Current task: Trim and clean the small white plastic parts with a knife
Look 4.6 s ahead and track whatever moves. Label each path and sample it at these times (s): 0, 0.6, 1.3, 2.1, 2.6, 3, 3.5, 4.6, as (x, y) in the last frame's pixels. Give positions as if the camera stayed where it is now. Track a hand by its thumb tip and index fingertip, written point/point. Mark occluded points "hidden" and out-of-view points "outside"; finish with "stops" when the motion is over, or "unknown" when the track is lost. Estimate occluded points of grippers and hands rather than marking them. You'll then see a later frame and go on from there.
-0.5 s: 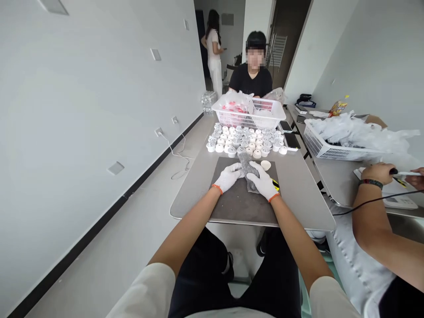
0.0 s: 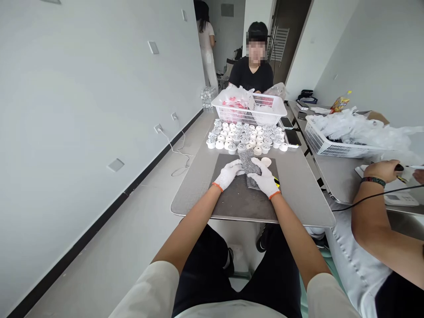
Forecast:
grey scouring cloth: (248, 164) (252, 166) (248, 169) (248, 167) (249, 167) (251, 174) (246, 164) (260, 162)
right hand: (257, 169)/(250, 167) (266, 165)/(262, 159) outside outside (254, 176)/(250, 164) (251, 172)/(250, 164) (250, 173)/(247, 163) (261, 162)/(261, 155)

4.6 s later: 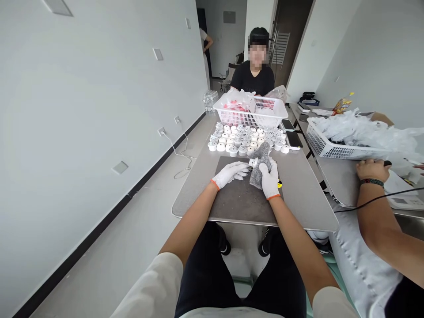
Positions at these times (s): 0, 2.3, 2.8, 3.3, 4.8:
grey scouring cloth: (261, 164) hidden (247, 176) (251, 176) (252, 177)
small white plastic part: (253, 163) (249, 179) hidden hidden hidden
left hand: (246, 166)/(247, 166) (237, 157)/(240, 162) (244, 164)/(245, 168) (248, 165)/(250, 168) (245, 163)/(245, 169)

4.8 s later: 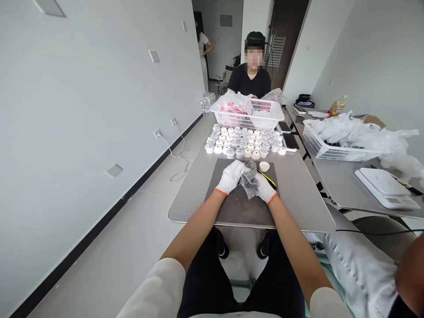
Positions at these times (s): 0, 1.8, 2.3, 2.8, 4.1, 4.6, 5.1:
grey scouring cloth: (249, 179) (248, 178) (247, 173) (245, 172) (248, 180) (250, 178) (261, 164)
right hand: (333, 199)/(310, 203) (251, 172)/(242, 172) (251, 173)/(243, 171) (248, 175)/(245, 168) (244, 174)/(246, 168) (264, 170)/(263, 170) (259, 170)/(266, 167)

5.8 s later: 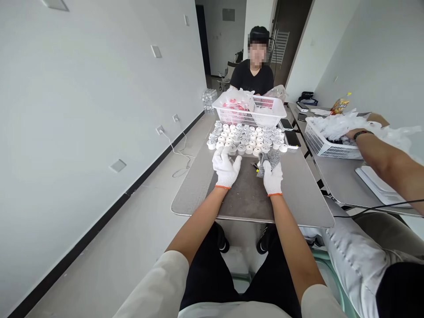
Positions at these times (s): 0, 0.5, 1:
grey scouring cloth: (269, 161) (263, 163) (260, 167)
yellow and black utility knife: (256, 169) (267, 171) (277, 173)
left hand: (239, 159)/(230, 150) (253, 168)/(248, 172) (249, 163)/(241, 167)
right hand: (266, 161)/(271, 158) (257, 163)/(261, 161) (257, 167)/(262, 171)

